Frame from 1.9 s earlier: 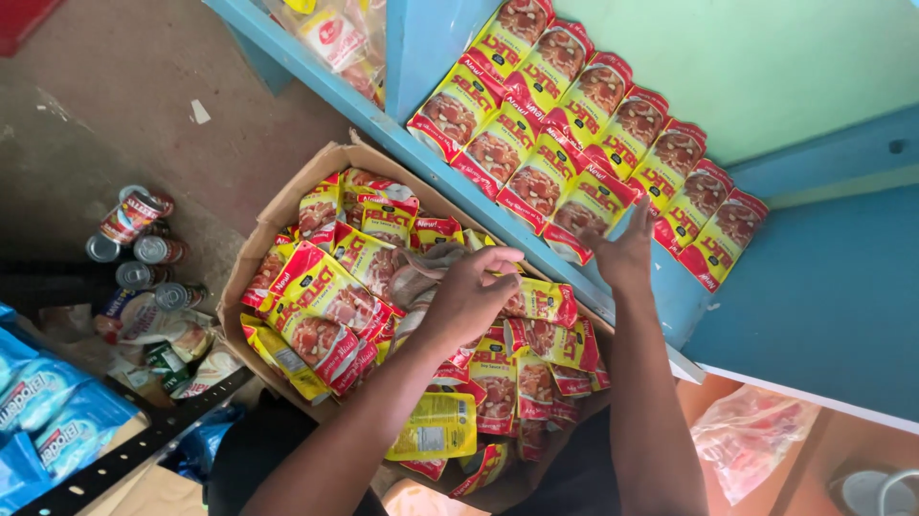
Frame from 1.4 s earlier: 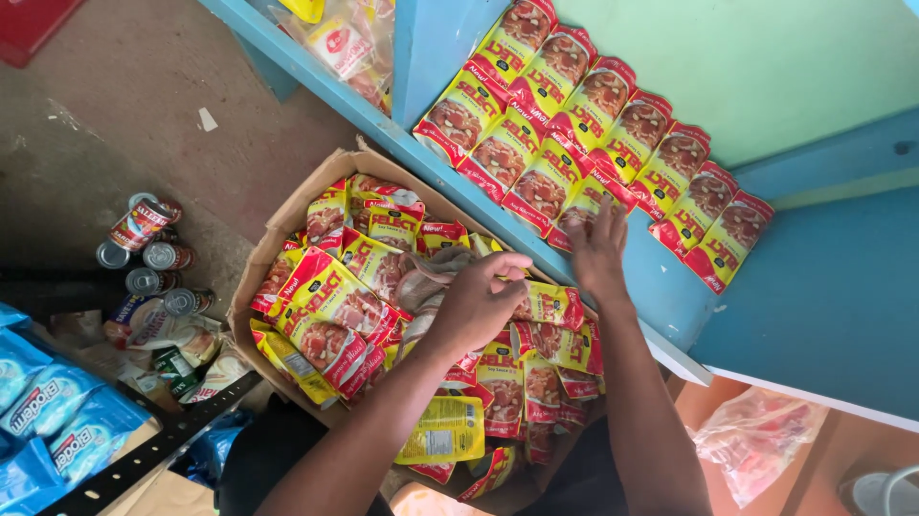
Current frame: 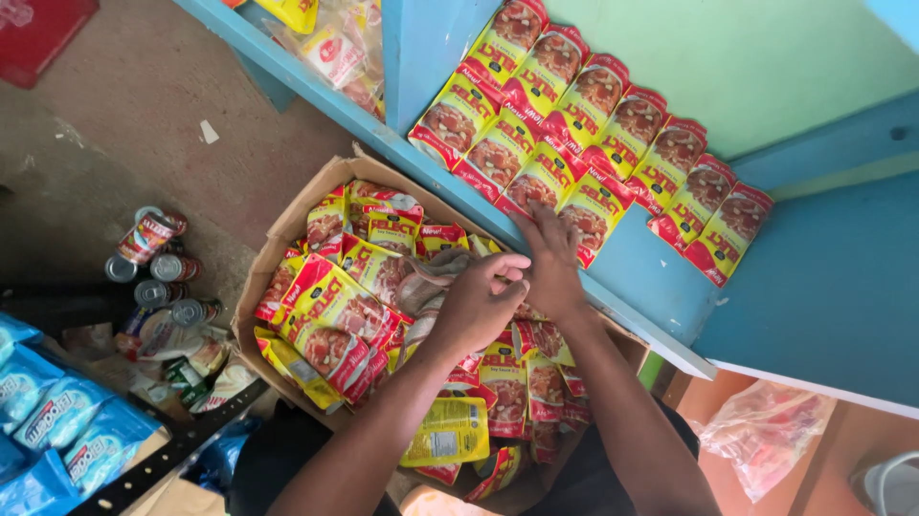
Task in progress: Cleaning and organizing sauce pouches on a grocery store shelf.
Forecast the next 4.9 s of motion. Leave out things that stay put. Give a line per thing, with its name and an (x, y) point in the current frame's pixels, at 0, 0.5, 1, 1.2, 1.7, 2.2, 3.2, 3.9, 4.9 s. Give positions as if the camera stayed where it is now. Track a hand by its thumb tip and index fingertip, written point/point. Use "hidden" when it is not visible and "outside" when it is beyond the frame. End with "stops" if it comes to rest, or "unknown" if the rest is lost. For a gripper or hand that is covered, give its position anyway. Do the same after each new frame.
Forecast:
beige striped cleaning cloth: (429, 284) (429, 284) (429, 284) (429, 284) (429, 284) (429, 284) (464, 287) (495, 265) (491, 262)
left hand: (523, 285)/(527, 262) (513, 263)/(517, 240) (485, 255)/(489, 229) (482, 248)/(486, 224) (476, 263)/(479, 239) (493, 284)/(498, 259) (453, 280)/(459, 239) (472, 247)/(459, 200) (446, 272)/(472, 246)
right hand: (496, 266)/(509, 213) (465, 227)/(493, 174) (411, 198)/(452, 146) (424, 202)/(450, 156) (524, 284)/(556, 243) (514, 275)/(553, 229) (475, 304)/(460, 249) (520, 272)/(520, 229) (535, 228)/(507, 205)

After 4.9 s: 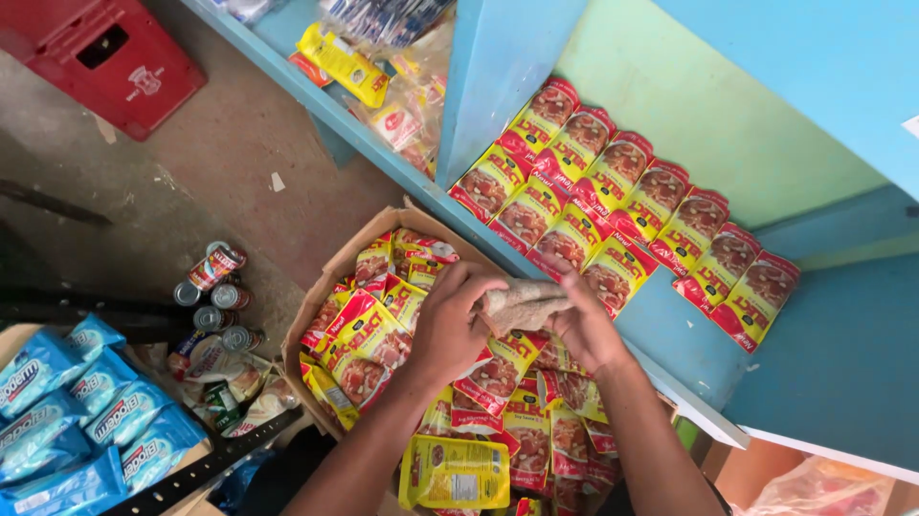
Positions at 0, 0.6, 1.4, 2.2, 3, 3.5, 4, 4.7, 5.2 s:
beige striped cleaning cloth: (523, 305) (542, 308) (523, 326) (501, 309) (506, 340) (497, 309) (487, 312) (423, 277) (433, 286)
yellow and red Select sauce pouch: (563, 354) (563, 354) (563, 354) hidden hidden hidden hidden (582, 347) (560, 322)
left hand: (483, 309)/(508, 286) (497, 337)/(518, 321) (497, 312)/(500, 293) (484, 292)/(472, 284) (525, 309)/(508, 275) (513, 290)/(494, 267) (520, 279)/(514, 265) (395, 232)/(415, 231) (421, 257)/(436, 246)
right hand: (566, 274)/(540, 254) (560, 307)/(561, 273) (542, 318)/(544, 297) (519, 315)/(520, 299) (522, 312)/(512, 299) (513, 327)/(515, 279) (513, 314)/(509, 296) (570, 391)/(551, 365) (601, 336)/(606, 318)

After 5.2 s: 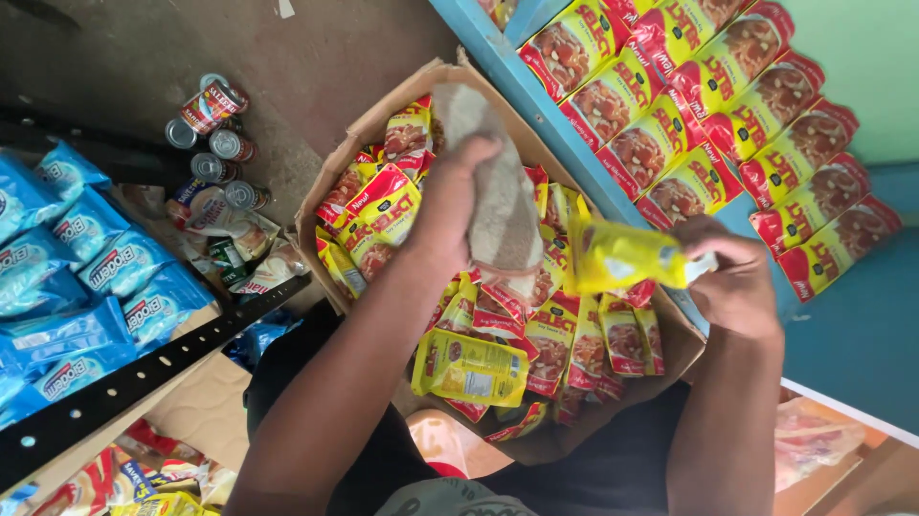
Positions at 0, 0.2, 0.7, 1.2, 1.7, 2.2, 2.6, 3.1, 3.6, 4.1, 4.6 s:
beige striped cleaning cloth: (495, 189) (549, 234) (523, 202) (531, 189) (525, 199) (533, 208) (543, 212) (527, 210) (528, 219) (552, 245) (500, 176)
yellow and red Select sauce pouch: (632, 257) (657, 227) (593, 231) (600, 226) (613, 216) (622, 225) (617, 221) (608, 215) (611, 203) (630, 214) (610, 216)
left hand: (492, 150)/(506, 138) (557, 195)/(571, 202) (559, 189)/(549, 144) (573, 166)/(553, 148) (529, 154)/(517, 157) (583, 184)/(567, 183) (578, 222)/(569, 204) (574, 215)/(560, 189) (587, 211)/(569, 194) (601, 254)/(596, 239) (564, 143)/(504, 123)
right hand: (671, 280)/(686, 261) (710, 249)/(735, 236) (660, 227)/(613, 223) (590, 259)/(595, 227) (580, 265)/(612, 209) (603, 269)/(621, 221) (591, 275)/(617, 221) (577, 298)/(612, 210) (595, 268)/(630, 192) (637, 264)/(628, 204) (602, 281)/(618, 214)

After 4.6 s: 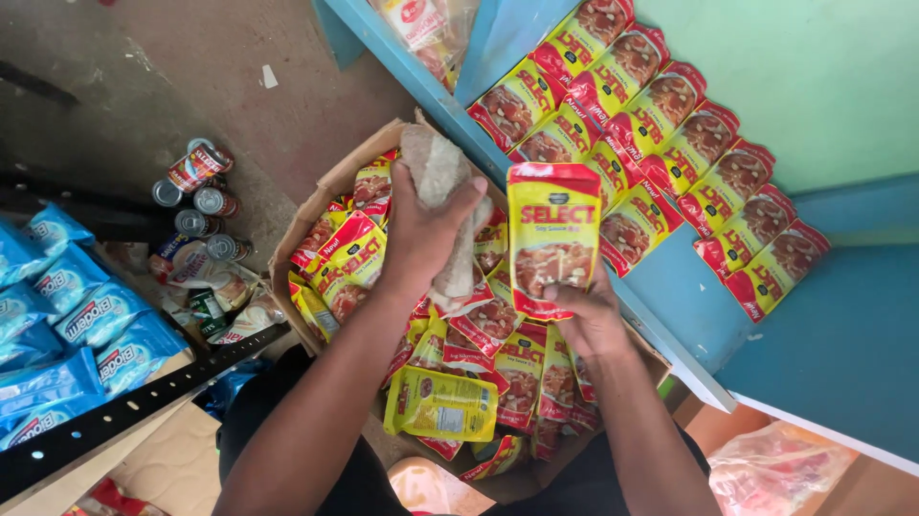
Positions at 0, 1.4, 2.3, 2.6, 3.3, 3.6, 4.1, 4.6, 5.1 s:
beige striped cleaning cloth: (445, 208) (569, 280) (518, 242) (520, 243) (523, 249) (532, 288) (505, 219) (457, 236) (520, 231)
yellow and red Select sauce pouch: (553, 241) (559, 242) (543, 263) (545, 262) (536, 263) (538, 256) (535, 270) (546, 264) (535, 289)
left hand: (496, 176)/(447, 162) (576, 310)/(589, 286) (520, 262)/(543, 223) (521, 257)/(542, 237) (521, 270)/(551, 253) (531, 298)/(559, 275) (500, 238)/(524, 217) (464, 188)/(467, 149) (518, 247)/(548, 225)
right hand: (550, 301)/(560, 239) (645, 255)/(585, 242) (625, 260)/(540, 240) (622, 257)/(550, 236) (612, 247)/(537, 230) (622, 253)/(545, 239) (615, 253)/(534, 242) (637, 257)/(543, 229) (563, 302)/(540, 260)

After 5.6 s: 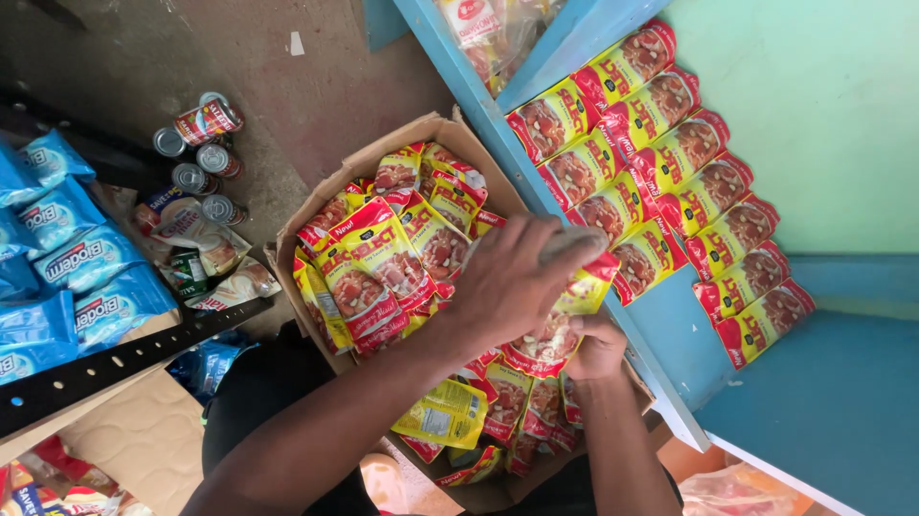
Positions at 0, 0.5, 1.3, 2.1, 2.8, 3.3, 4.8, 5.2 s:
beige striped cleaning cloth: (570, 247) (563, 226) (569, 250) (552, 273) (544, 273) (551, 240) (593, 298) (559, 247)
yellow and red Select sauce pouch: (563, 311) (552, 311) (548, 316) (591, 291) (594, 288) (566, 304) (618, 283) (581, 291)
left hand: (568, 265)/(602, 240) (552, 246)/(586, 218) (562, 260)/(591, 253) (559, 279)/(568, 248) (546, 273)/(551, 256) (545, 258)/(552, 239) (574, 309)/(596, 300) (557, 265)/(577, 243)
right hand: (577, 329)/(569, 275) (575, 315)/(556, 283) (569, 323)/(554, 290) (617, 299)/(599, 255) (626, 287)/(605, 239) (598, 307)/(580, 278) (685, 264)/(620, 230) (656, 262)/(598, 234)

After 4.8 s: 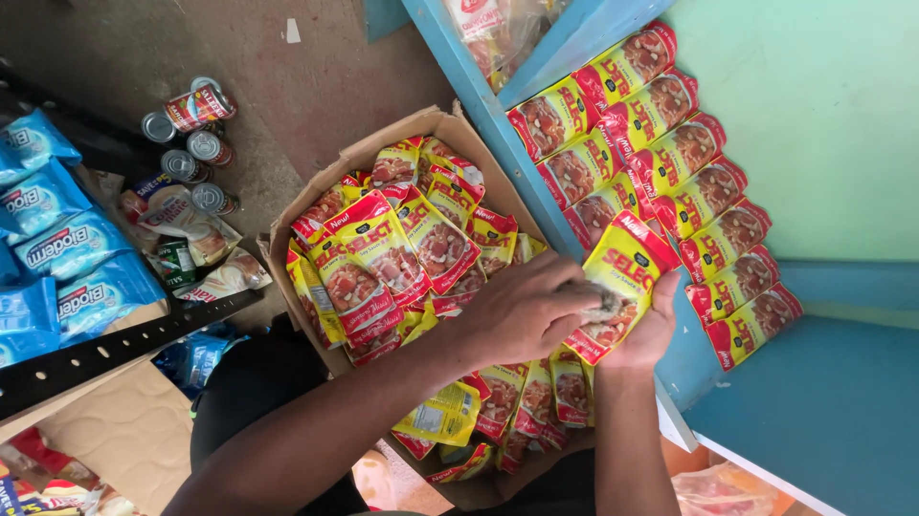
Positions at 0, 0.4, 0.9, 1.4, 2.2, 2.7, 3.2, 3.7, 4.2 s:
beige striped cleaning cloth: (597, 301) (565, 249) (583, 311) (577, 279) (532, 300) (536, 331) (538, 323) (543, 259) (577, 274)
yellow and red Select sauce pouch: (620, 287) (583, 293) (609, 286) (560, 299) (629, 275) (622, 259) (627, 258) (616, 254) (624, 250)
left hand: (578, 312)/(600, 303) (562, 267)/(583, 246) (571, 324)/(591, 317) (564, 289)/(582, 280) (563, 250)/(562, 238) (599, 305)/(586, 255) (591, 307)/(592, 253) (566, 238)/(569, 210) (574, 284)/(586, 268)
right hand: (687, 271)/(624, 234) (659, 267)/(602, 237) (672, 267)/(634, 224) (618, 261)/(568, 249) (706, 262)/(661, 220) (650, 275)/(626, 251) (604, 298)/(615, 249) (595, 286)/(606, 255) (617, 277)/(613, 248)

